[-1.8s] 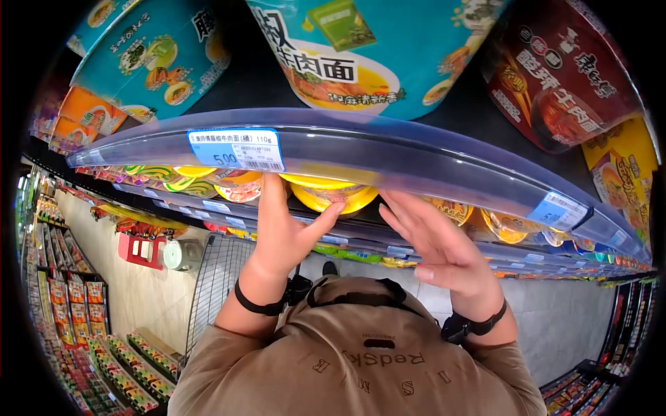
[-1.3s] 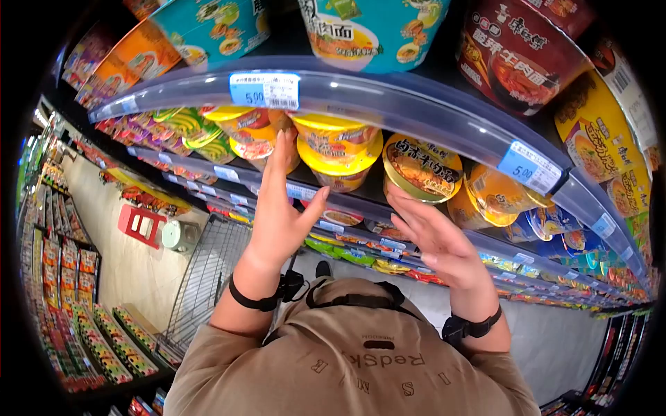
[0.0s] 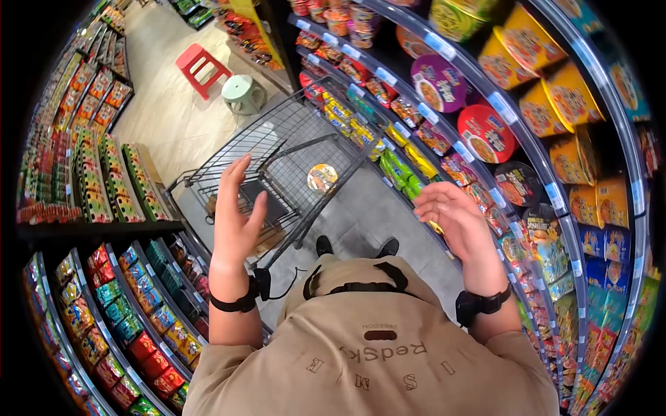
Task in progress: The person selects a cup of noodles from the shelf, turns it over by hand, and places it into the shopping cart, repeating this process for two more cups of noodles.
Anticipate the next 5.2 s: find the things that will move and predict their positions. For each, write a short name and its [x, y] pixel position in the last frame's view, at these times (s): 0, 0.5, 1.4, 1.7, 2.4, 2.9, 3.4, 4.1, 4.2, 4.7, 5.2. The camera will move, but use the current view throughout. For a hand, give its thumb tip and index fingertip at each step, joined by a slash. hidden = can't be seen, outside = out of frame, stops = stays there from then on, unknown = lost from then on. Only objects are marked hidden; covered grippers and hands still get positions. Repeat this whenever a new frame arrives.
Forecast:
orange noodle cup with yellow-green lid: [322, 178] [322, 178] [322, 178] [321, 178] [320, 180] [292, 166] [262, 176] [383, 197] [416, 201] [537, 219] [589, 201]
left hand: [261, 193]/[250, 156] [199, 207]/[187, 180] [273, 185]/[271, 178] [302, 187]/[300, 186] [307, 177]/[307, 179] [265, 164]/[266, 156] [234, 205]/[209, 153] [381, 249]/[343, 145] [416, 251]/[381, 145] [535, 261]/[536, 170] [572, 243]/[581, 181]
right hand: [444, 200]/[425, 187] [319, 186]/[308, 180] [321, 145]/[318, 149] [324, 162]/[326, 167] [318, 166]/[321, 170] [305, 151]/[301, 156] [299, 147]/[288, 158] [452, 234]/[428, 206] [482, 247]/[462, 205] [544, 290]/[549, 246] [580, 289]/[595, 242]

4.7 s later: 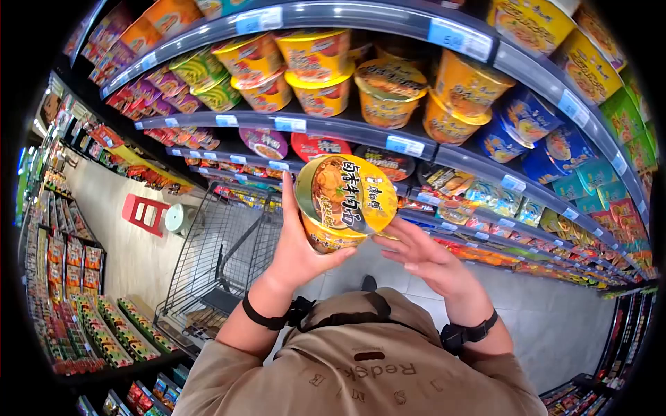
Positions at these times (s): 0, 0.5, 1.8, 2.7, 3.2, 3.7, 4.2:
orange noodle cup with yellow-green lid: [343, 202] [393, 123] [388, 75] [394, 63] stops
left hand: [355, 247]/[285, 171] [401, 190]/[352, 121] [392, 99]/[357, 60] [322, 170]/[322, 136] [259, 237]/[248, 214] [213, 308]/[204, 296] [250, 323]/[241, 312]
right hand: [406, 265]/[390, 212] [455, 231]/[438, 156] [438, 121]/[428, 74] [458, 180]/[442, 154] [432, 208]/[403, 182] [349, 280]/[350, 280] [338, 365]/[336, 354]

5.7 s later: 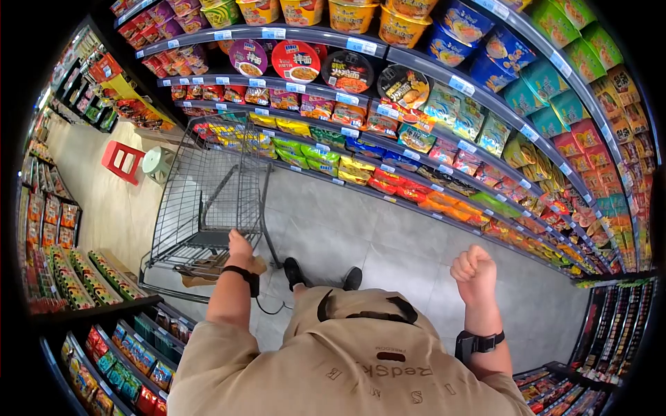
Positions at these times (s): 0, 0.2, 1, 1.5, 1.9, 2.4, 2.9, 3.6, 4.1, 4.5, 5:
orange noodle cup with yellow-green lid: [412, 6] [412, 6] [412, 6] [412, 6] [412, 6] [412, 6] [412, 6] [412, 6] [409, 6] [416, 11] [425, 65]
gray wire shopping cart: [210, 203] [210, 205] [233, 218] [237, 211] [239, 208] [234, 222] stops
left hand: [245, 241]/[236, 228] [247, 248]/[239, 236] [271, 275]/[261, 257] [271, 272]/[267, 258] [273, 272]/[266, 258] [285, 218]/[275, 200] [356, 68]/[363, 47] [383, 12]/outside [385, 15]/outside [389, 24]/outside [404, 88]/[395, 51]
right hand: [466, 259]/[477, 265] [476, 260]/[487, 266] [450, 238]/[462, 239] [461, 234]/[473, 236] [485, 239]/[495, 242] [496, 229]/[499, 222] [486, 147]/[480, 129] [440, 31]/[448, 8] [443, 29]/[446, 11] [461, 50]/[451, 22] [478, 96]/[455, 69]

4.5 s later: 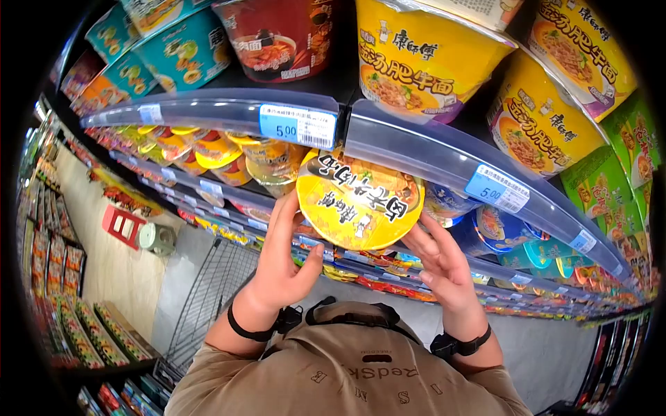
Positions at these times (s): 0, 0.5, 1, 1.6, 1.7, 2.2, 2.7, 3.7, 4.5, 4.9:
orange noodle cup with yellow-green lid: [360, 200] [365, 299] [318, 355] [224, 399] [213, 405] [199, 412] [187, 386] [265, 347] [253, 345] [254, 347]
left hand: [314, 244]/[302, 184] [330, 341]/[317, 304] [301, 386]/[278, 358] outside/[201, 407] outside/[194, 412] outside [190, 412]/[175, 396] [252, 351]/[254, 353] [233, 353]/[235, 350] [205, 383]/[202, 375]
right hand: [420, 276]/[419, 211] [434, 323]/[414, 280] [390, 361]/[359, 330] [267, 410]/[241, 386] outside/[229, 392] outside/[207, 404] [198, 389]/[192, 377] [256, 337]/[258, 340] [250, 326]/[255, 327] [237, 328]/[238, 327]

